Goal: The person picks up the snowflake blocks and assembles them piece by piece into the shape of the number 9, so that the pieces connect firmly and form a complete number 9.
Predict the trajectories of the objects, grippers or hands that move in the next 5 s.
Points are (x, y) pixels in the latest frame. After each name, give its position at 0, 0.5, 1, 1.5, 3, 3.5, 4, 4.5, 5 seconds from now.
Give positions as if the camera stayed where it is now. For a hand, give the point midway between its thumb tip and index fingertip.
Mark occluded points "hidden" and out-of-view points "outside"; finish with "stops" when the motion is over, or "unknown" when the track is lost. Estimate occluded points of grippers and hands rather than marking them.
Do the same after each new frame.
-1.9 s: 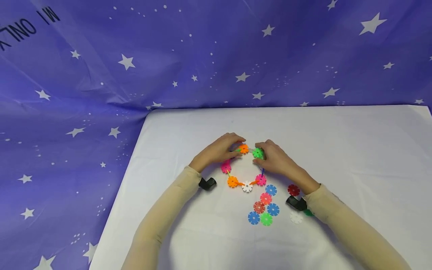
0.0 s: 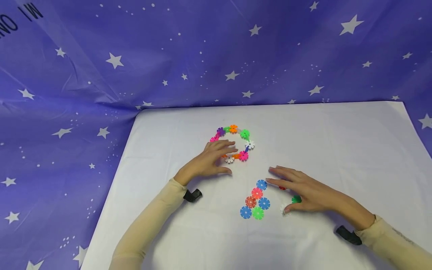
blue snowflake block: (262, 184) (262, 184) (262, 184) (266, 184) (262, 141) (263, 140) (267, 136) (268, 136) (265, 138)
left hand: (234, 163) (228, 158) (228, 158) (231, 153) (249, 141) (247, 140) (251, 148) (247, 140) (248, 144)
right hand: (276, 199) (273, 200) (262, 189) (266, 187) (260, 143) (262, 140) stops

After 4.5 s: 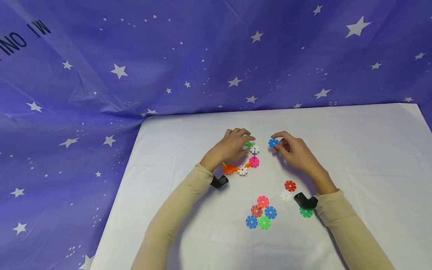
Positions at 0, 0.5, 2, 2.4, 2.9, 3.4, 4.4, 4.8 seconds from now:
multicolored snowflake block ring: (236, 154) (237, 157) (241, 161) (242, 162) (241, 163) stops
blue snowflake block: (273, 143) (270, 145) (266, 151) (266, 151) (263, 152) stops
red snowflake block: (290, 185) (290, 185) (290, 185) (290, 185) (290, 185) (290, 185) (272, 151) (270, 153)
left hand: (252, 146) (253, 151) (256, 154) (256, 154) (254, 154) (252, 155) (258, 155) (258, 155)
right hand: (273, 143) (271, 145) (267, 154) (266, 155) (266, 155) (288, 186) (270, 153) (267, 153)

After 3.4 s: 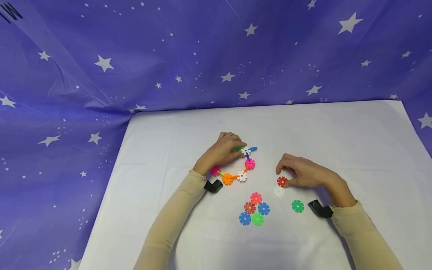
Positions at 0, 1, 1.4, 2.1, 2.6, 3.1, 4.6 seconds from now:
red snowflake block: (282, 181) (265, 148) (262, 149) (260, 151) (255, 148) (254, 147) (259, 146)
white snowflake block: (279, 192) (279, 192) (279, 192) (279, 192) (279, 192) (278, 192) (267, 145)
left hand: (245, 151) (251, 152) (251, 152) (251, 151) (247, 149) (246, 149) (256, 148)
right hand: (281, 182) (263, 149) (260, 150) (257, 151) (262, 156) (277, 193) (270, 145)

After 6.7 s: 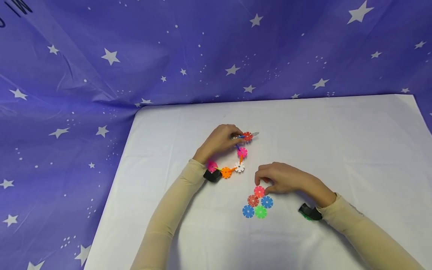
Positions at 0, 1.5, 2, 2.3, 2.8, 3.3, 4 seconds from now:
pink snowflake block: (259, 192) (271, 137) (269, 138) stops
left hand: (243, 138) (256, 138) stops
right hand: (262, 192) (272, 135) (270, 136) (269, 135) stops

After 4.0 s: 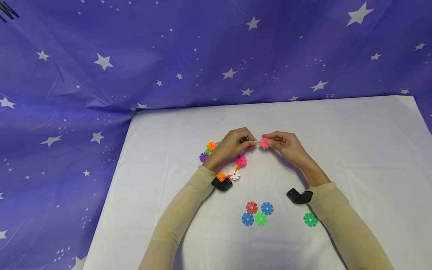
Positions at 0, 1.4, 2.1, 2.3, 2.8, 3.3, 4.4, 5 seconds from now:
red snowflake block: (251, 146) (242, 143) (242, 139) stops
white snowflake block: (257, 142) (247, 140) stops
pink snowflake block: (265, 143) (255, 139) stops
blue snowflake block: (267, 208) (267, 207) (276, 138) (272, 139) (267, 141) (266, 140) (263, 143) (260, 143)
dark green snowflake block: (311, 220) (313, 234) stops
left hand: (254, 143) (245, 140) (248, 137) (251, 140) stops
right hand: (265, 140) (266, 212) (271, 138) (268, 138) (264, 143) (263, 141) (262, 146) (263, 146)

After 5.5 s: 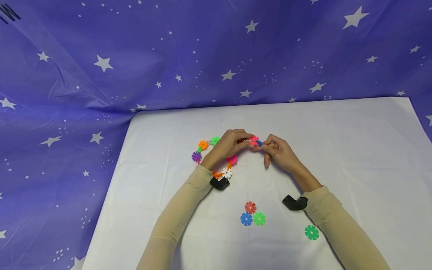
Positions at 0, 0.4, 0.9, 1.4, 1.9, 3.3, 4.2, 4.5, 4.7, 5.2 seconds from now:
red snowflake block: (240, 141) (239, 140) (233, 136) (232, 136) (232, 136) hidden hidden hidden hidden hidden
white snowflake block: (247, 140) (246, 140) (239, 137) (238, 137) (237, 136) hidden hidden hidden hidden hidden
pink snowflake block: (254, 141) (253, 140) (246, 137) stops
blue snowflake block: (260, 143) (259, 143) (253, 139) stops
red snowflake block: (250, 207) (250, 207) (250, 207) (250, 208) (249, 192) (256, 144) (260, 142) (259, 139) stops
left hand: (253, 141) (253, 140) (244, 137) (243, 137) (243, 135) (246, 135) stops
right hand: (262, 147) (261, 146) (260, 165) (250, 212) (249, 196) (256, 144) (258, 141) stops

